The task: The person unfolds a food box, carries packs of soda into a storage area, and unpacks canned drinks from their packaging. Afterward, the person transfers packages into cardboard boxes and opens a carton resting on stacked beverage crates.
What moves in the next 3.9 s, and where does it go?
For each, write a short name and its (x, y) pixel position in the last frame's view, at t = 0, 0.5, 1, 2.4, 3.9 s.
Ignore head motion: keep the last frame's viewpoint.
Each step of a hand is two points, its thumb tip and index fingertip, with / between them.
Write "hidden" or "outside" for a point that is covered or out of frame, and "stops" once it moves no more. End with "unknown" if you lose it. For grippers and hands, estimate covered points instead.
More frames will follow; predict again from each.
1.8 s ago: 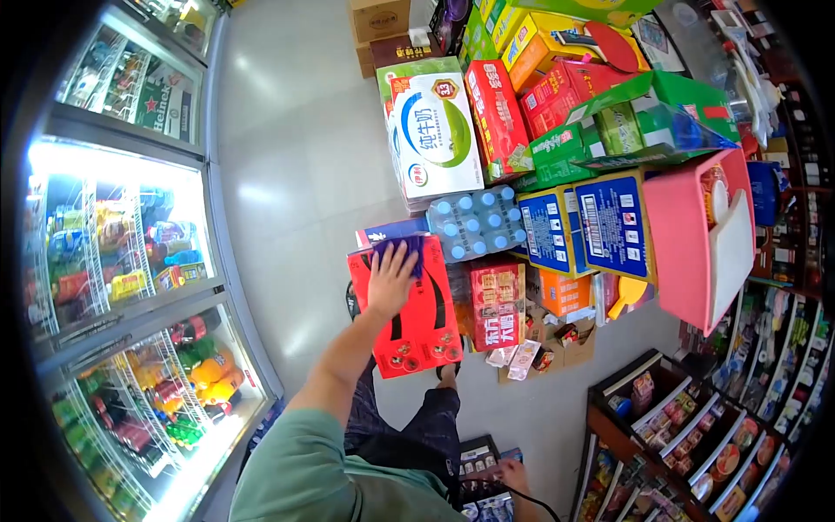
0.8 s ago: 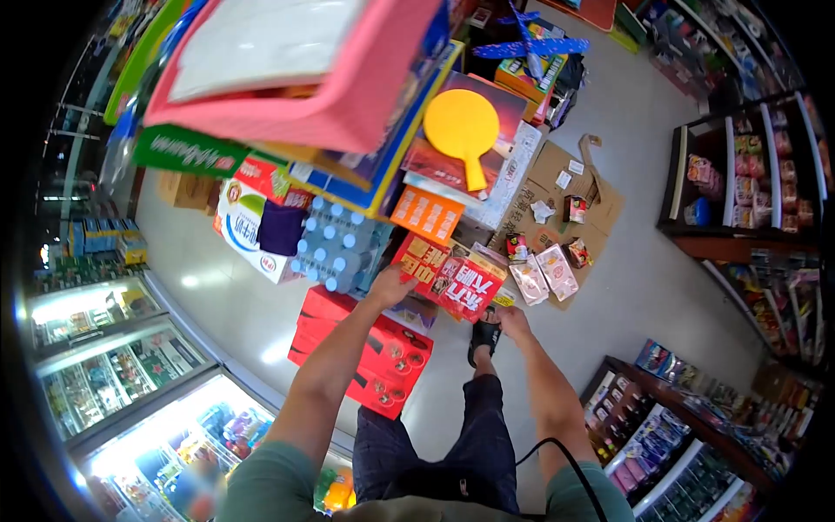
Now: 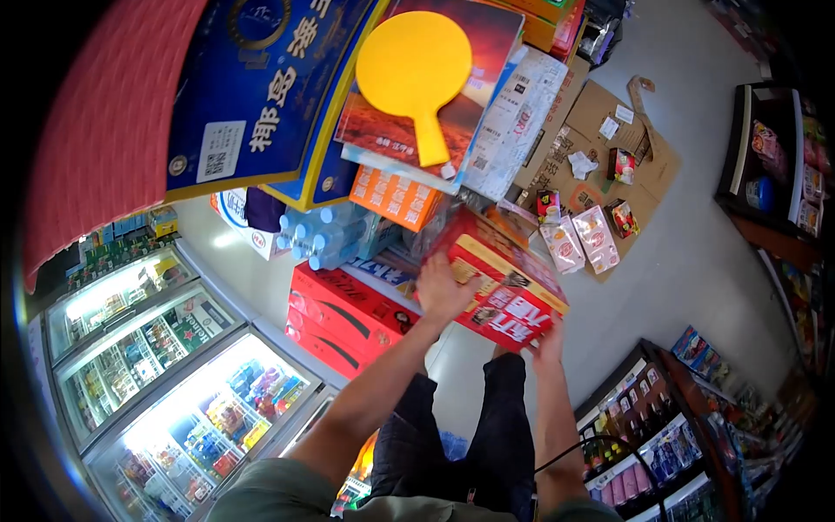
red and yellow food box: (498, 290) (498, 289) (460, 249) (451, 243) (451, 243)
left hand: (475, 278)/(441, 251) (465, 262)/(445, 241) (402, 249)/(393, 225) (286, 287)/(296, 292) (295, 280)/(318, 281)
right hand: (556, 310)/(541, 309) (550, 304)/(543, 301) (508, 293)/(508, 290) (425, 347)/(425, 333) (437, 335)/(434, 329)

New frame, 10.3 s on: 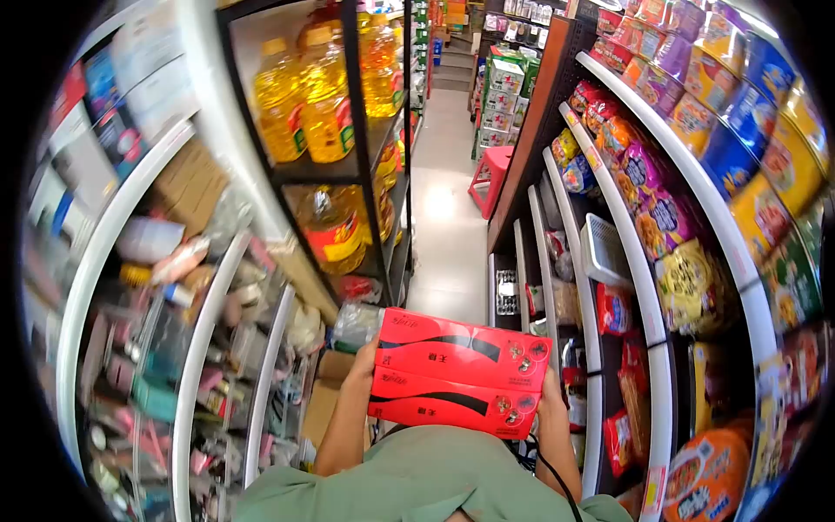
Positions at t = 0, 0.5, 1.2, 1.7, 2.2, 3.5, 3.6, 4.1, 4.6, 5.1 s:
red Coca-Cola twin pack: (459, 373) (492, 215) (451, 131) (435, 107) (445, 82) (455, 56) (454, 55) (452, 50) (464, 46) (485, 51)
left hand: (380, 328)/(397, 334) (434, 188)/(444, 195) (408, 141)/(415, 144) (404, 110)/(408, 112) (417, 81)/(421, 83) (437, 54)/(439, 56) (436, 54)/(439, 57) (436, 50)/(438, 52) (451, 45)/(453, 47) (485, 48)/(486, 50)
right hand: (537, 359)/(527, 357) (552, 225)/(540, 225) (480, 113)/(474, 117) (455, 101)/(450, 105) (466, 81)/(461, 83) (471, 55)/(469, 57) (470, 55)/(468, 56) (467, 47)/(464, 51) (479, 47)/(475, 49) (496, 55)/(494, 57)

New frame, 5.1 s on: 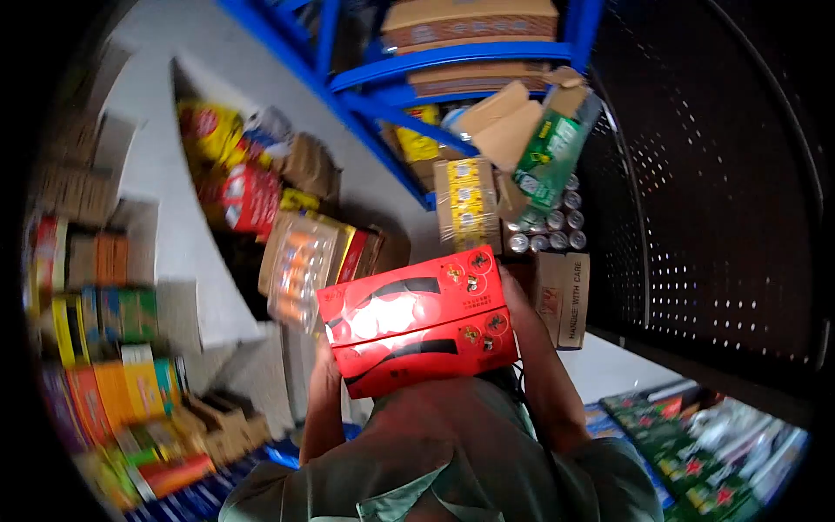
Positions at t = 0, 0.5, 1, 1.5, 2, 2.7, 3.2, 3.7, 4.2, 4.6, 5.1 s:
red Coca-Cola twin pack: (417, 320) (429, 242) (453, 212) (463, 207) (467, 204) (461, 194) (459, 197) (415, 166) stops
green Sprite pack: (549, 157) (549, 157) (549, 157) (549, 157) (549, 157) (563, 147) (544, 153) (533, 180) (456, 191) (453, 180) (452, 172)
torn cardboard tray with plastic wrap: (509, 128) (509, 128) (509, 128) (509, 128) (509, 128) (527, 138) (507, 134) (505, 154) (452, 239) (448, 216) (441, 218)
left hand: (336, 319)/(350, 312) (397, 181)/(406, 187) (440, 162)/(443, 165) (439, 212)/(444, 217) (436, 206)/(438, 204) (435, 241)/(437, 228) (430, 232)/(432, 226) (432, 214)/(435, 210) (422, 207)/(426, 168) (419, 198)/(416, 159) (414, 181)/(413, 156)
right hand: (497, 260)/(478, 267) (497, 269)/(482, 258) (493, 255)/(485, 239) (491, 245)/(481, 248) (474, 250)/(479, 257) (539, 148)/(570, 151) (518, 139)/(576, 143) (505, 158)/(545, 126) (450, 197)/(443, 171) (451, 188)/(442, 163) (448, 193)/(429, 168)

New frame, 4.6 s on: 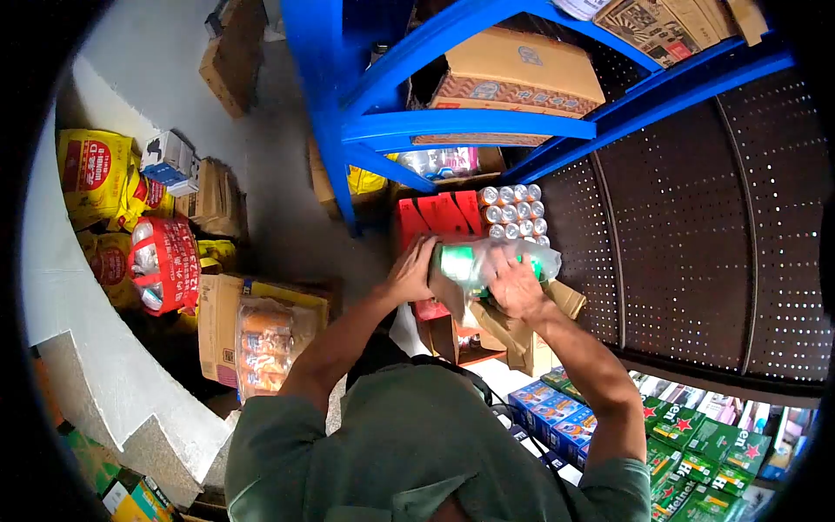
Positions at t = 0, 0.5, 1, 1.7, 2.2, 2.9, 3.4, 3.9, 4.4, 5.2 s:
green Sprite pack: (488, 265) (470, 247) (454, 267) (454, 270) (456, 268) (457, 270) (455, 268) (456, 270) (452, 270) (465, 270)
green Sprite pack: hidden (457, 203) (452, 223) (450, 225) (452, 222) (451, 225) (451, 224) (451, 223) (450, 222) (459, 225)
torn cardboard tray with plastic wrap: (502, 313) (474, 303) (459, 316) (448, 315) (456, 313) (448, 315) (452, 316) (460, 314) (455, 312) (446, 317)
left hand: (444, 282)/(437, 236) (422, 253)/(426, 228) (420, 279)/(407, 265) (438, 323)/(403, 286) (440, 306)/(423, 301) (428, 282)/(408, 265) (430, 281)/(412, 267) (431, 281)/(413, 269) (434, 283)/(414, 266) (450, 213)/(401, 198)
right hand: (496, 281)/(484, 252) (474, 273)/(457, 250) (463, 353)/(455, 335) (460, 311)/(462, 301) (475, 290)/(470, 275) (432, 276)/(414, 249) (447, 270)/(424, 250) (526, 269)/(521, 254) (459, 262)/(456, 243) (419, 260)/(422, 251)

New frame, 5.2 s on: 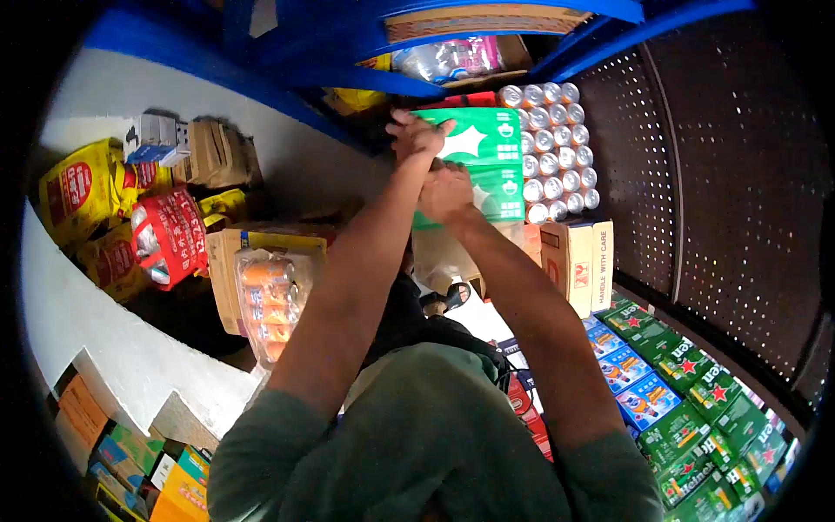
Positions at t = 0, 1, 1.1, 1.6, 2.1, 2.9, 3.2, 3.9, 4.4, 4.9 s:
green Sprite pack: (480, 196) (480, 196) (480, 196) (480, 196) (475, 205) (506, 221) (586, 153) (596, 151) stops
green Sprite pack: (470, 136) (478, 134) (476, 132) (475, 135) (472, 141) (478, 137) (476, 138) (466, 144) (465, 149) (462, 175)
torn cardboard tray with plastic wrap: (457, 254) (491, 254) (491, 257) (483, 258) (482, 269) (482, 269) (482, 269) (473, 218) (548, 182) (552, 207)
left hand: (456, 122)/(393, 110) (488, 116)/(426, 102) (486, 114)/(424, 100) (484, 117)/(422, 103) (481, 129)/(425, 104) (486, 130)/(428, 106) (482, 128)/(432, 110) (523, 120)/(497, 107) (456, 107)/(444, 114) (447, 140)/(438, 120)
right hand: (418, 185)/(422, 172) (497, 300)/(499, 298) (501, 312)/(505, 312) (521, 286)/(520, 284) (464, 219)/(486, 174) (537, 263)/(534, 187) (575, 192)/(622, 165) (502, 167)/(495, 165) (467, 178)/(494, 154) (497, 190)/(488, 188)

